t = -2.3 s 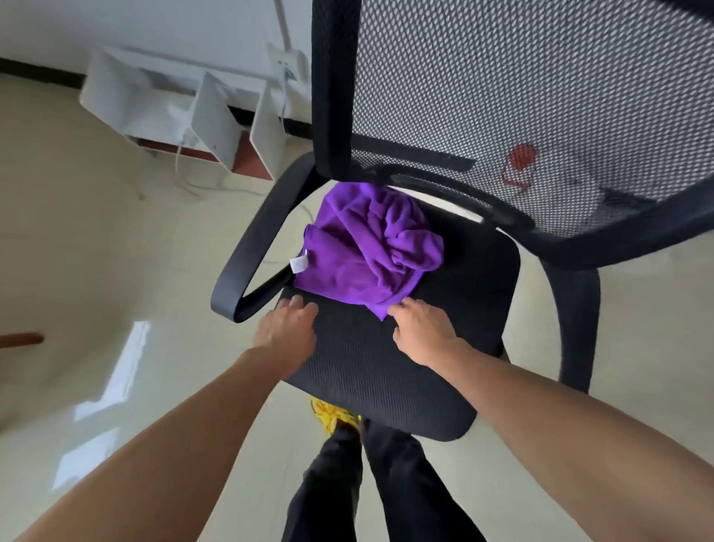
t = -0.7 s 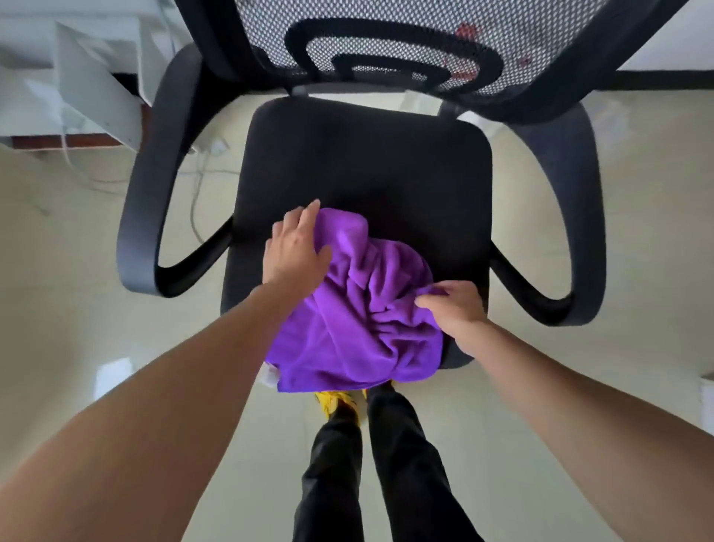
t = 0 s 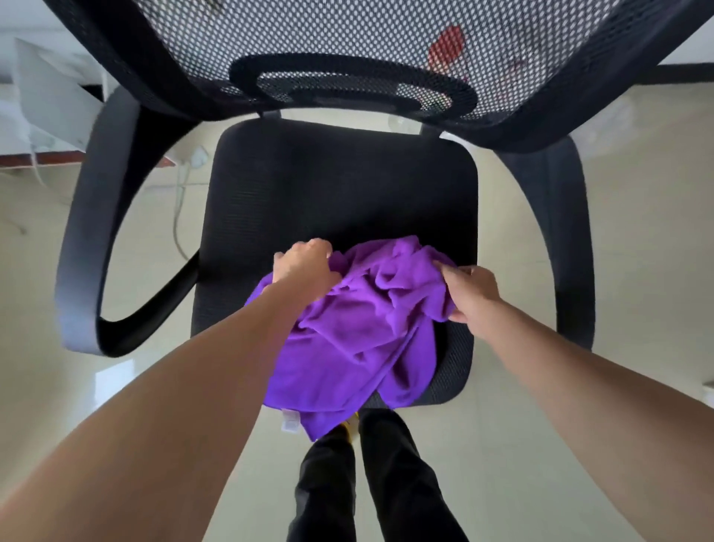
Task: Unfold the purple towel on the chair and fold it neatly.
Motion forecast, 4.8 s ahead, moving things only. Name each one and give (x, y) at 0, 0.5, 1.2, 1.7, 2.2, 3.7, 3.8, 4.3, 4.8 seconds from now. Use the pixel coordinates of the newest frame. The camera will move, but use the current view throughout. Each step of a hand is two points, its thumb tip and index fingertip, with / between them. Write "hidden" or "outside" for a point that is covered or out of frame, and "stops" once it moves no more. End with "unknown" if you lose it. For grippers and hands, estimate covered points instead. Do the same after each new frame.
purple towel: (359, 324) (339, 295) (343, 314) (346, 337) (334, 322) (344, 274) (344, 275) (345, 276) (349, 270)
left hand: (336, 269)/(326, 255) (259, 294)/(254, 275) (255, 315)/(249, 297) (330, 302)/(313, 307) (297, 298)/(287, 292) (239, 172)/(228, 173) (244, 162)/(229, 160) (262, 150)/(260, 160) (266, 169)/(261, 181)
right hand: (433, 264)/(441, 273) (433, 300)/(440, 253) (458, 296)/(453, 264) (396, 281)/(395, 282) (429, 310)/(428, 315) (469, 178)/(460, 194) (460, 177)/(453, 186) (437, 175)/(445, 196) (445, 189)/(456, 218)

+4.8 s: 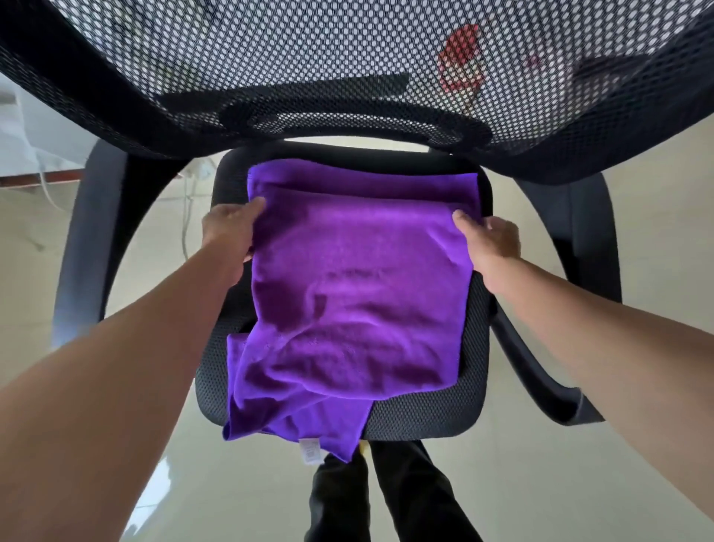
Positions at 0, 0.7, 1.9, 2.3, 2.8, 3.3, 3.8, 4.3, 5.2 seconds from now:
purple towel: (355, 300) (355, 297) (334, 356) (335, 407) (345, 428) (351, 327) (353, 328) (356, 317) (355, 315)
left hand: (267, 199)/(262, 210) (249, 202)/(249, 207) (232, 448)/(230, 438) (263, 529)/(243, 538) (266, 513)/(250, 519) (285, 369)/(266, 361) (276, 407)/(264, 399) (288, 203)/(283, 198) (274, 359)/(251, 357)
right hand: (457, 211)/(469, 243) (470, 204)/(471, 212) (377, 494)/(379, 492) outside outside/(423, 541) (425, 370)/(433, 379) (427, 410)/(438, 427) (444, 227)/(464, 230) (443, 359)/(457, 392)

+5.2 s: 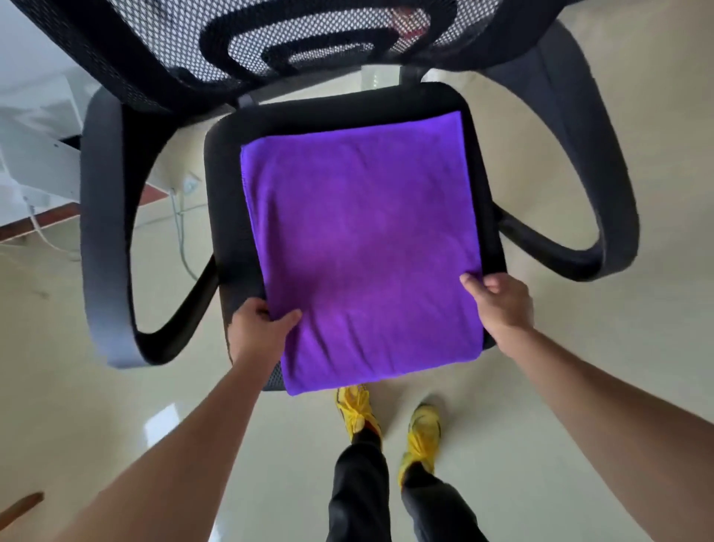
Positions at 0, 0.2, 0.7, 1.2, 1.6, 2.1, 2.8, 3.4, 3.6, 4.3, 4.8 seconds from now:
purple towel: (368, 251) (369, 260) (378, 282) (373, 270) (369, 261) (378, 308) (411, 447) outside (431, 536) (377, 275) (373, 263)
left hand: (301, 313)/(278, 316) (307, 371)/(287, 377) (281, 398)/(275, 405) (268, 299)/(255, 306) (315, 397)/(312, 390) (299, 424)/(292, 449) outside outside outside (209, 199)/(213, 201) (266, 169)/(266, 164)
right hand: (463, 275)/(484, 301) (464, 332)/(501, 356) (500, 353)/(503, 355) (488, 253)/(487, 244) (490, 354)/(487, 340) (504, 377)/(512, 403) (565, 514)/outside outside (642, 518)/(645, 517) (493, 149)/(504, 174) (445, 141)/(449, 143)

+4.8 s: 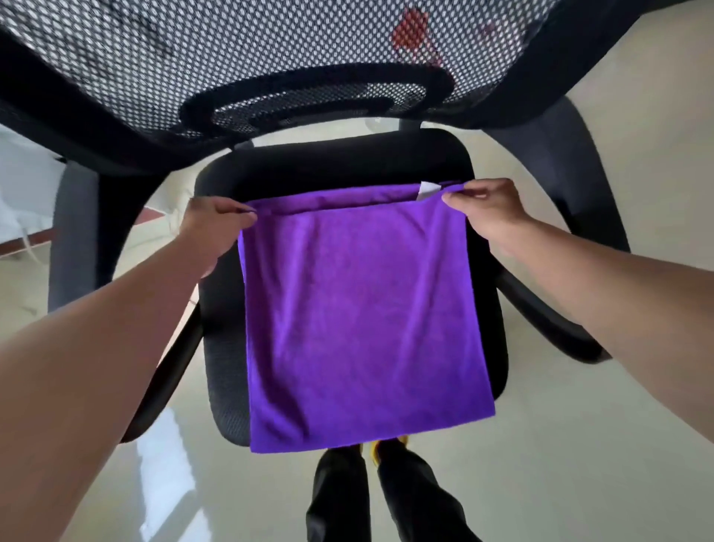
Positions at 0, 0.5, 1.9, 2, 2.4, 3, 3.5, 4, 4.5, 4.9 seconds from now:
purple towel: (363, 318) (362, 306) (359, 300) (360, 297) (362, 305) (364, 312) (365, 309) (360, 262) (351, 256) (354, 255)
left hand: (255, 217)/(255, 213) (243, 193)/(247, 195) (253, 191)/(229, 204) (269, 245)/(249, 252) (267, 295)/(249, 303) (276, 446)/(271, 453) (225, 378)/(222, 378) (223, 218)/(228, 220) (290, 232)/(280, 210) (244, 281)/(219, 279)
right hand: (442, 195)/(446, 199) (452, 175)/(458, 181) (444, 175)/(462, 179) (446, 206)/(466, 211) (457, 255)/(470, 271) (473, 402)/(482, 412) (507, 328)/(510, 331) (478, 198)/(476, 201) (391, 219)/(390, 210) (470, 262)/(491, 253)

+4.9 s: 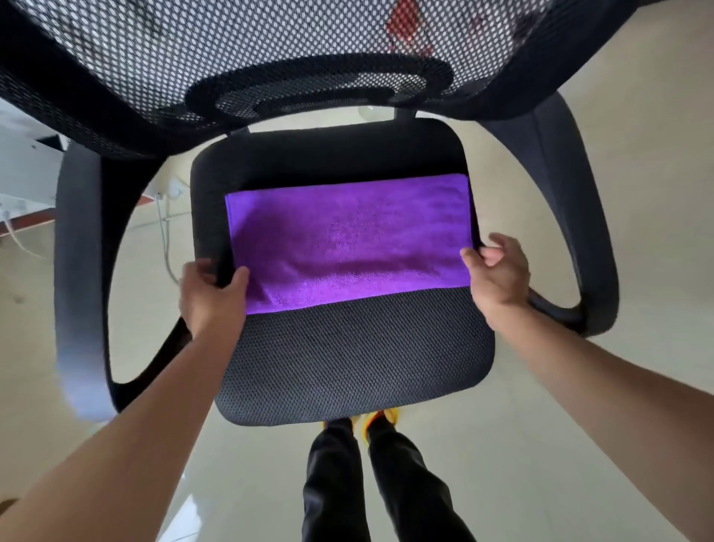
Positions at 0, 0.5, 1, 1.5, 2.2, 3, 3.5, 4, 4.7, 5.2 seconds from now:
purple towel: (351, 241) (353, 249) (353, 248) (356, 248) (287, 249) (295, 250) (297, 253) (341, 269) (353, 280) (334, 291)
left hand: (243, 267)/(218, 265) (245, 301)/(239, 295) (312, 304)/(318, 303) (296, 272)/(290, 256) (193, 286)/(193, 275) (267, 286)/(273, 273) (260, 230)/(257, 201) (291, 300)/(267, 284) (324, 193)/(332, 235) (304, 275)/(305, 246)
right hand: (462, 249)/(482, 241) (467, 275)/(482, 247) (424, 289)/(427, 296) (435, 248)/(456, 247) (262, 260)/(272, 240) (329, 192)/(327, 182) (342, 273)/(342, 277) (378, 286)/(390, 277) (395, 304)/(396, 275) (384, 347)/(357, 320)

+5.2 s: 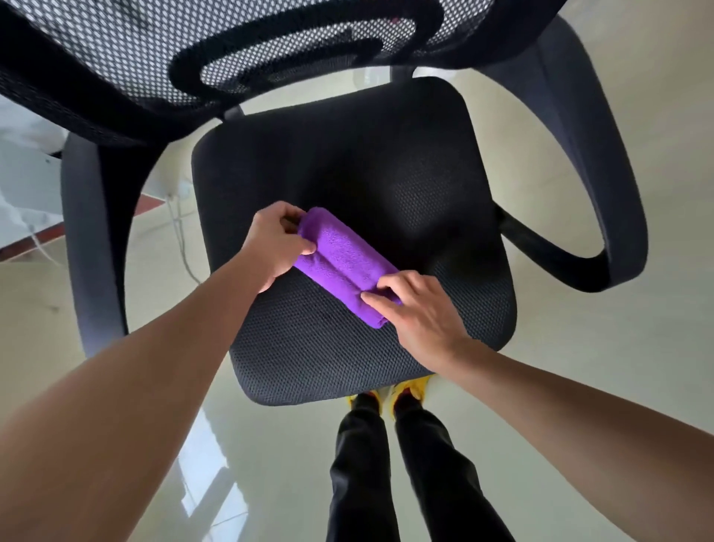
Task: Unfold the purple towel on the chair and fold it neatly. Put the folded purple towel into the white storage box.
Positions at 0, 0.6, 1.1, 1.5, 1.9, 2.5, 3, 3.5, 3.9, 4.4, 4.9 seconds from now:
purple towel: (344, 266) (349, 271) (351, 286) (421, 340) outside hidden hidden hidden hidden outside outside
left hand: (312, 252)/(310, 223) (331, 268)/(325, 251) (325, 281)/(342, 241) (366, 348)/(365, 316) outside unknown
right hand: (399, 318)/(370, 292) (376, 331)/(382, 323) (363, 321)/(383, 283) (464, 378)/(475, 338) outside unknown

